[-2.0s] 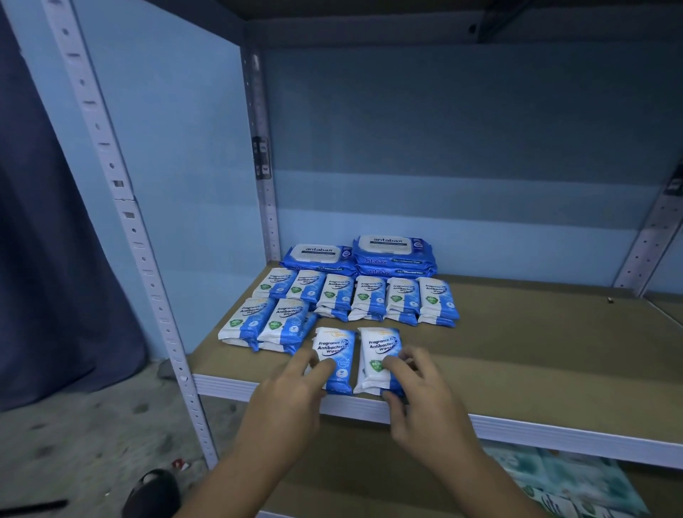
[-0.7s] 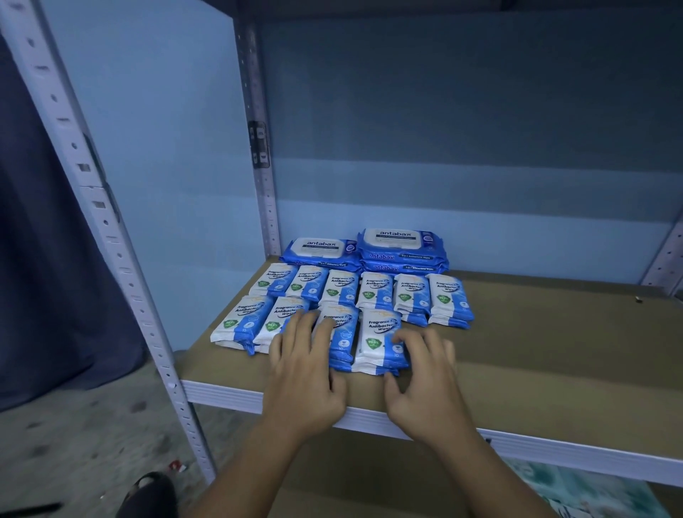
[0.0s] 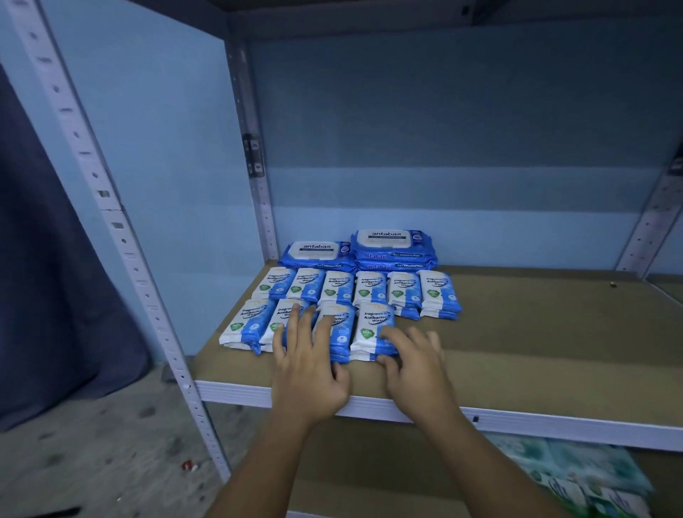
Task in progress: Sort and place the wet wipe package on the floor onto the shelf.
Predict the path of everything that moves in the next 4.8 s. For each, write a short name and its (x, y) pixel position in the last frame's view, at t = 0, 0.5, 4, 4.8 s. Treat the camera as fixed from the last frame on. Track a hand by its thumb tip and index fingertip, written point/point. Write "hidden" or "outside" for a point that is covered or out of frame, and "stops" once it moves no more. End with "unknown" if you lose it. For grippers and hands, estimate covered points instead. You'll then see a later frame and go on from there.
stack of three large teal wipe packs: (520, 452) (520, 452) (495, 417) outside
left hand: (337, 364)/(327, 320) (381, 357)/(379, 313) (475, 416)/(463, 416) outside/(507, 481)
right hand: (382, 354)/(380, 331) (438, 373)/(420, 333) (513, 419)/(521, 396) outside/(628, 488)

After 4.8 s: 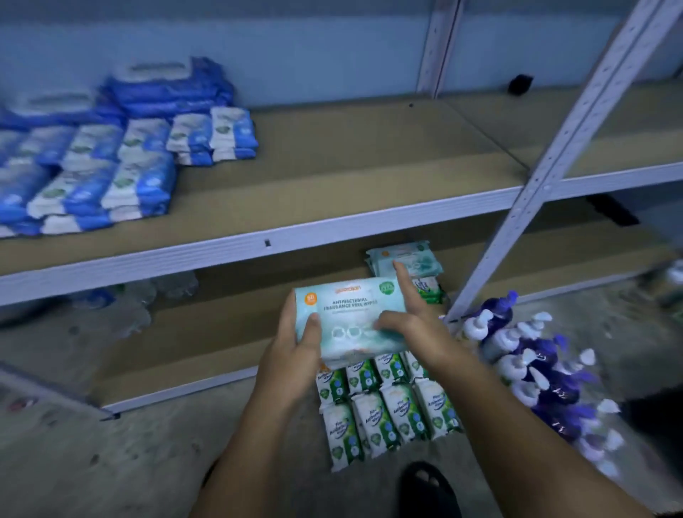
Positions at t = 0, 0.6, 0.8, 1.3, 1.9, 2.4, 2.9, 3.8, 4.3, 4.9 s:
stack of three large teal wipe packs: (350, 318) (375, 110) (369, 51) (360, 135) (357, 136) (354, 143) (332, 108) (317, 80) stops
left hand: (318, 310)/(302, 285) (276, 34)/outside outside (314, 76)/(295, 80) (332, 118)/(297, 91) (343, 209)/(346, 130) (319, 155)/(321, 93) (301, 111)/(302, 61) (308, 124)/(297, 66) (362, 211)/(378, 201)
right hand: (374, 320)/(388, 256) (428, 97)/outside (421, 0)/outside (406, 98)/(422, 85) (420, 101)/(425, 92) (397, 197)/(381, 113) (370, 150)/(351, 86) (344, 118)/(332, 62) (365, 125)/(370, 72) (460, 220)/(451, 191)

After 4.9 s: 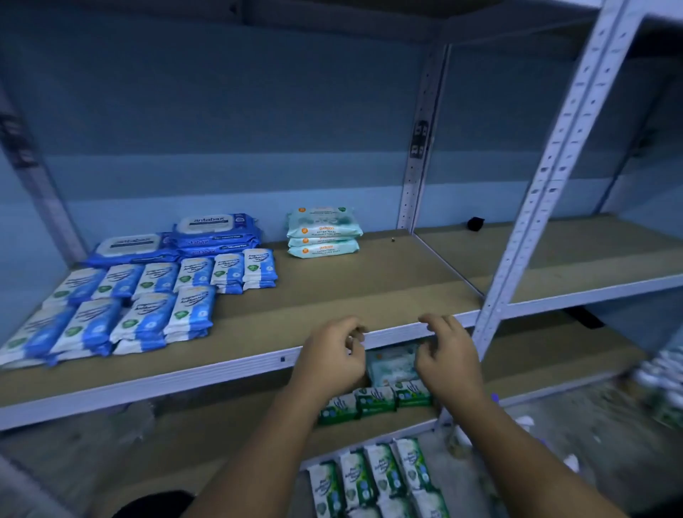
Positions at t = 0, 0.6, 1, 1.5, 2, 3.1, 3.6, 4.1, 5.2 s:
stack of two large teal wipe packs: (393, 365) (393, 365) (397, 362) (395, 362) (392, 361) (391, 400) (353, 292) (344, 279) (389, 267)
left hand: (356, 343)/(367, 334) (370, 384)/(360, 367) (377, 361)/(372, 367) (383, 363)/(369, 367) (378, 363)/(365, 360) (362, 402)/(353, 380) (318, 287)/(305, 268) (323, 279)/(309, 271) (376, 292)/(380, 263)
right hand: (429, 346)/(421, 323) (425, 382)/(423, 367) (417, 363)/(435, 360) (413, 367)/(411, 358) (406, 362)/(405, 356) (401, 406)/(413, 383) (365, 292)/(403, 266) (353, 282)/(376, 269) (420, 304)/(399, 267)

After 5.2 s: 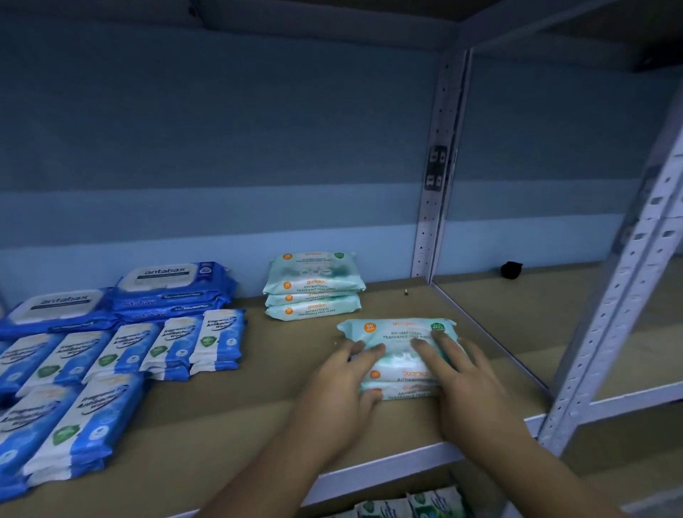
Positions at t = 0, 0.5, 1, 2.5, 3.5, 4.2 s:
stack of two large teal wipe packs: (399, 354) (416, 296) (397, 280) stops
left hand: (381, 385)/(387, 339) (400, 321)/(395, 291) (374, 301)/(372, 280) outside outside outside
right hand: (449, 402)/(415, 342) (448, 319)/(424, 281) (422, 303)/(413, 262) outside outside outside

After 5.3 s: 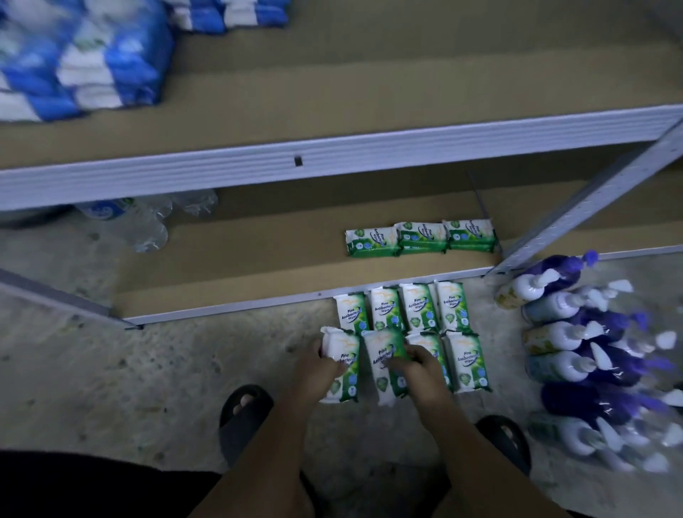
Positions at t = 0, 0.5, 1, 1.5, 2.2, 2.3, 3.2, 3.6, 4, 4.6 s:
small green and white wipe packs: (340, 364) (356, 279) (380, 10) (360, 15) (353, 5) (353, 9) outside outside outside outside
small green and white wipe packs: (387, 363) (529, 273) outside (433, 12) outside outside outside outside outside outside
left hand: (347, 364)/(336, 344) (370, 279)/(354, 239) (378, 26)/outside (367, 11)/outside (353, 87)/(374, 26) (355, 78)/(378, 24) (326, 41)/outside (328, 18)/outside (331, 1)/outside (348, 22)/(336, 8)
right hand: (384, 364)/(392, 358) (477, 262)/(476, 239) (495, 3)/(472, 24) (423, 11)/(449, 10) (460, 97)/(449, 49) (457, 99)/(440, 57) (415, 13)/outside (409, 15)/outside (415, 16)/outside (450, 35)/(459, 31)

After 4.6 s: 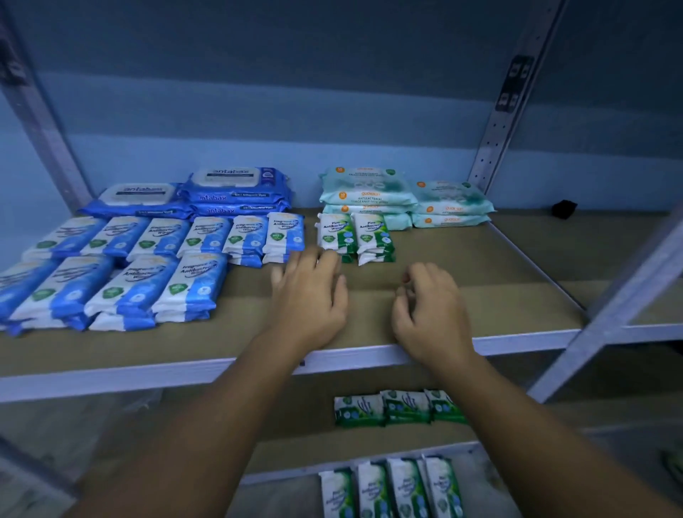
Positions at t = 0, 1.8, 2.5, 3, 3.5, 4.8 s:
small green and white wipe packs: hidden outside outside outside (394, 465) (322, 306)
small green and white wipe packs: hidden outside outside outside (478, 460) (375, 301)
left hand: (342, 281)/(335, 272) outside outside outside (398, 469)/(368, 415) (334, 303)/(322, 270)
right hand: (405, 292)/(410, 290) outside outside outside (466, 469)/(494, 438) (365, 311)/(365, 285)

